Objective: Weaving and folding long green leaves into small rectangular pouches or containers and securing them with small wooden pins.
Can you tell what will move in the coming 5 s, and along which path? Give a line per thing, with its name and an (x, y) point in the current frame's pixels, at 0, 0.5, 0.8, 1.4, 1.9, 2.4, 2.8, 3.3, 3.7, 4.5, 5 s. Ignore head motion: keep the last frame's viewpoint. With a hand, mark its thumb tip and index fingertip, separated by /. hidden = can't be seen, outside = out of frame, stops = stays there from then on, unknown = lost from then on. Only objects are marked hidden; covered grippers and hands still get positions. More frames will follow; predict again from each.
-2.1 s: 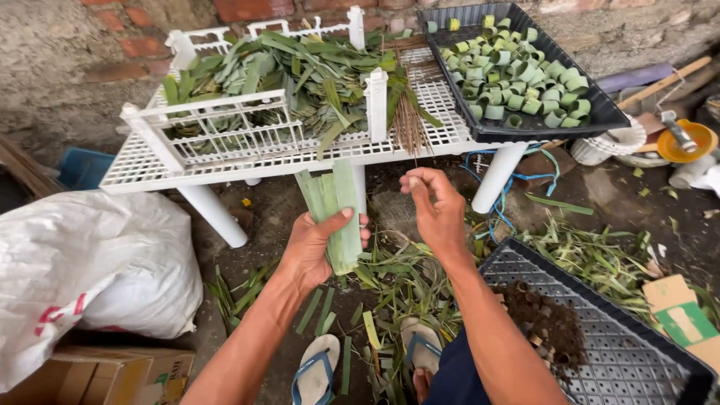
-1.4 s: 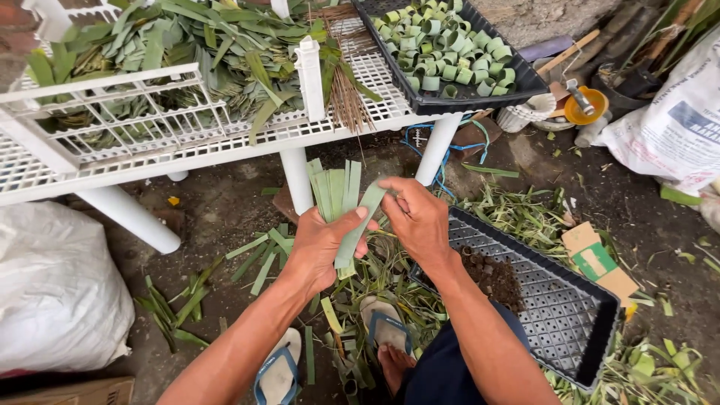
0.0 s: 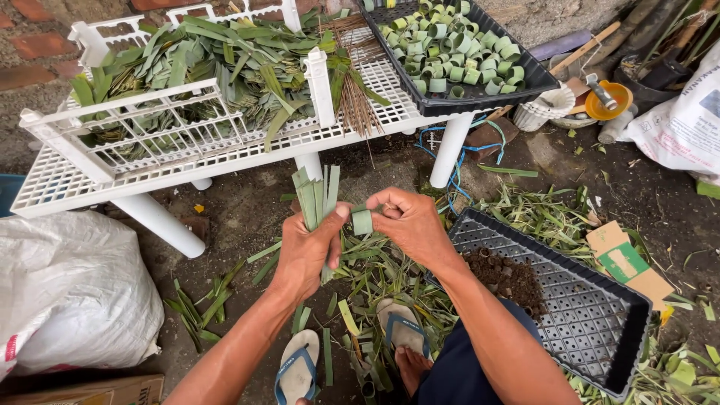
bundle of green leaf strips: (318, 208) (326, 212) (317, 214) (311, 208) (307, 201) (320, 206) (337, 223) (303, 207) (308, 218) (314, 216) (307, 212)
single green leaf strip: (361, 220) (358, 223) (351, 220) (347, 213) (340, 208) (343, 208) (349, 218) (341, 210) (345, 221) (346, 218) (339, 215)
left hand: (346, 212)/(352, 213) (360, 220)/(356, 223) (348, 219)/(346, 215) (347, 217)/(342, 212) (342, 211)/(339, 212) (343, 214)/(344, 228) (341, 224)/(349, 223) (339, 215)/(339, 211) (346, 222)/(344, 219) (350, 230)/(349, 226) (342, 222)/(340, 220)
right hand: (368, 220)/(367, 212) (369, 220)/(367, 215) (371, 215)/(360, 197) (374, 206)/(359, 204) (357, 220)/(353, 210) (353, 217)/(349, 209) (355, 224)/(348, 216) (360, 218)/(348, 211) (360, 221)/(347, 220) (358, 223)/(349, 220) (354, 217)/(347, 215)

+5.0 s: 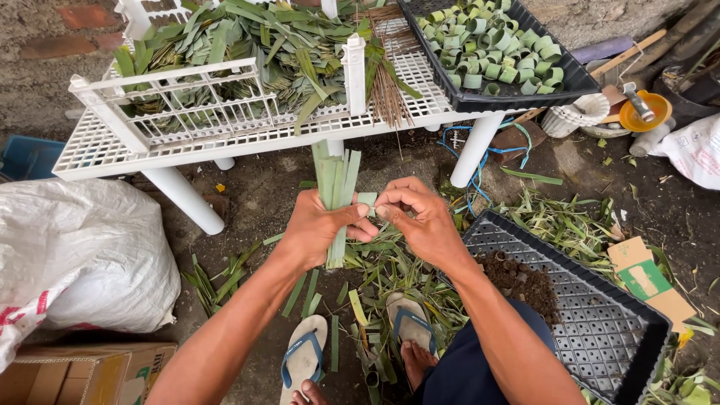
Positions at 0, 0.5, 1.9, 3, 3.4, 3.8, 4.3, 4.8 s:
bundle of green leaf strips: (336, 198) (355, 193) (315, 203) (352, 224) (345, 229) (347, 227) (325, 197) (320, 208)
single green leaf strip: (367, 204) (373, 194) (462, 94) hidden hidden hidden hidden hidden
single green leaf strip: hidden hidden hidden (377, 218) (372, 220) (381, 229) (368, 207) (364, 211)
left hand: (369, 211)/(368, 209) (366, 202)/(364, 211) (339, 190)/(341, 179) (385, 219)/(387, 215) (378, 222)/(378, 221) (385, 227)/(380, 228) (353, 203)/(344, 177) (348, 207)/(353, 191)
right hand: (382, 208)/(375, 204) (386, 204)/(384, 205) (471, 105)/(465, 102) (400, 176)/(385, 168) (395, 179)/(381, 173) (397, 181)/(384, 172) (366, 211)/(363, 199) (363, 210)/(360, 200)

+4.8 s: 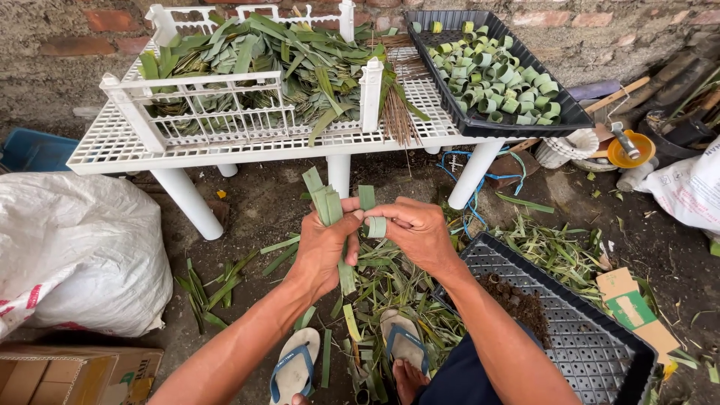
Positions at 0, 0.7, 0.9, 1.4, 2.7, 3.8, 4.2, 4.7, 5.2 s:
bundle of green leaf strips: (331, 217) (338, 209) (341, 211) (344, 214) (328, 214) (361, 234) (343, 224) (334, 216) (330, 217)
single green leaf strip: (374, 223) (382, 223) (381, 223) (376, 225) (362, 209) (372, 216) stops
left hand: (359, 218)/(363, 203) (375, 218)/(370, 218) (377, 223)/(370, 220) (376, 229)/(371, 229) (365, 211)/(364, 206) (360, 228)/(376, 221) (360, 226)/(369, 224) (363, 220)/(367, 211) (368, 218)/(365, 213)
right hand: (374, 222)/(372, 211) (387, 218)/(388, 212) (387, 220)/(388, 213) (385, 222)/(384, 217) (393, 214)/(380, 206) (379, 233)/(378, 224) (377, 226)/(375, 222) (378, 224)/(375, 225) (382, 221)/(381, 222)

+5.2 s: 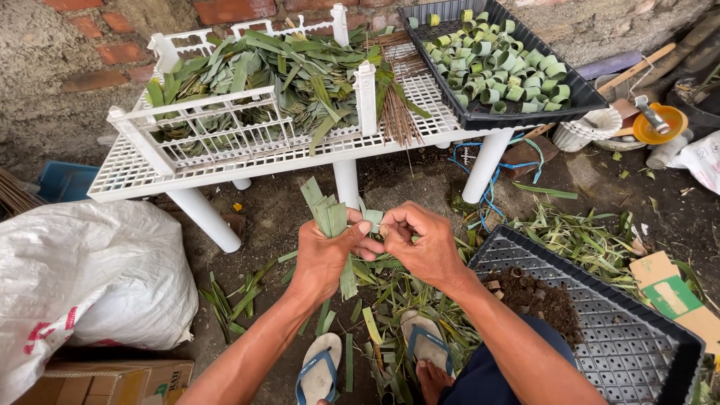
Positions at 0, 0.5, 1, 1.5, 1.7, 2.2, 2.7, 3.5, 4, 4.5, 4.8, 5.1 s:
bundle of green leaf strips: (332, 225) (335, 234) (332, 236) (327, 239) (326, 234) (305, 238) (318, 277) (255, 287) (236, 189) (245, 193) (287, 224) (277, 219)
single green leaf strip: (374, 220) (374, 220) (373, 231) (368, 231) (366, 218) (483, 94) hidden hidden hidden hidden hidden hidden
left hand: (369, 224)/(367, 218) (369, 224)/(370, 221) (368, 234)/(368, 233) (365, 236)/(369, 233) (360, 223)/(362, 220) (330, 222)/(343, 221) (343, 285)/(346, 296) (271, 293)/(274, 254) (239, 171)/(255, 152) (267, 183)/(278, 169) (293, 215)/(301, 200) (287, 212)/(297, 201)
right hand: (385, 224)/(384, 226) (388, 224)/(385, 225) (384, 230)/(382, 232) (377, 230)/(372, 229) (382, 226)/(375, 221) (493, 97)/(490, 106) (364, 226)/(363, 227) (374, 224)/(373, 228) (433, 223)/(426, 216) (448, 200)/(445, 196) (444, 158)/(438, 157) (416, 142)/(427, 150)

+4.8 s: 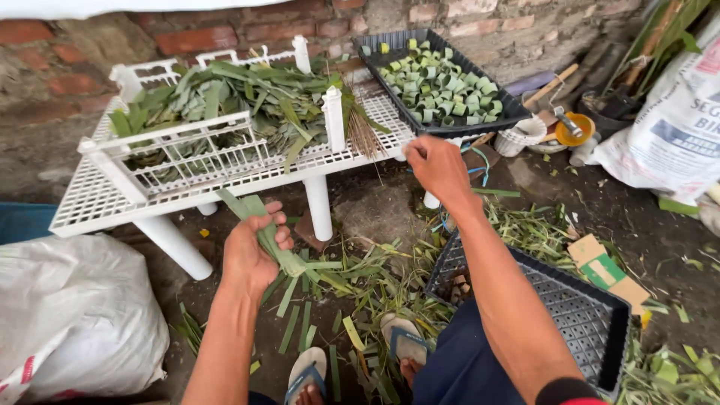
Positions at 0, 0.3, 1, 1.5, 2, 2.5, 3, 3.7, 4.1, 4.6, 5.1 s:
bundle of green leaf strips: (264, 231) (254, 227) (226, 227) (266, 212) (327, 202) (346, 221) (342, 231) (282, 199) (284, 197) (300, 197) (330, 211)
long thin wooden stick: hidden (365, 136) (371, 121) (384, 159) (357, 211) (376, 207) (388, 202) (369, 189) (368, 200) (401, 204) (408, 211)
left hand: (269, 221)/(276, 207) (264, 220)/(272, 207) (245, 221)/(252, 213) (290, 208)/(297, 200) (354, 199)/(356, 201) (361, 238)/(365, 240) (359, 249)/(334, 234) (321, 191)/(317, 179) (321, 190)/(321, 187) (337, 194)/(334, 189) (345, 204)/(347, 205)
right hand: (407, 154)/(402, 154) (380, 142)/(391, 149) (378, 145)/(386, 164) (393, 174)/(392, 175) (355, 247)/(353, 247) (402, 149)/(398, 149) (427, 137)/(424, 127) (370, 191)/(356, 181) (359, 203)/(346, 190) (362, 198)/(350, 194) (361, 192)/(349, 190)

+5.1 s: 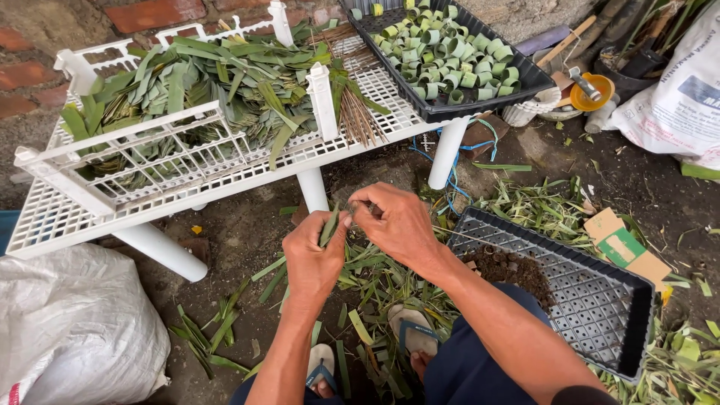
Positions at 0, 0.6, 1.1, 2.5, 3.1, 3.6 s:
bundle of green leaf strips: (328, 228) (277, 225) (288, 222) (340, 219) (190, 220) (182, 223)
long thin wooden stick: (416, 225) (441, 236) (413, 227) (367, 237) (215, 189) (221, 204)
left hand: (345, 220)/(347, 221) (298, 204)/(308, 209) (287, 207)/(293, 188) (367, 243)/(371, 232) (230, 199)/(225, 191) (225, 199)/(225, 198)
right hand: (362, 205)/(349, 204) (350, 213)/(339, 211) (360, 190)/(341, 182) (407, 150)/(387, 145) (332, 263)/(323, 261) (336, 298)/(323, 293)

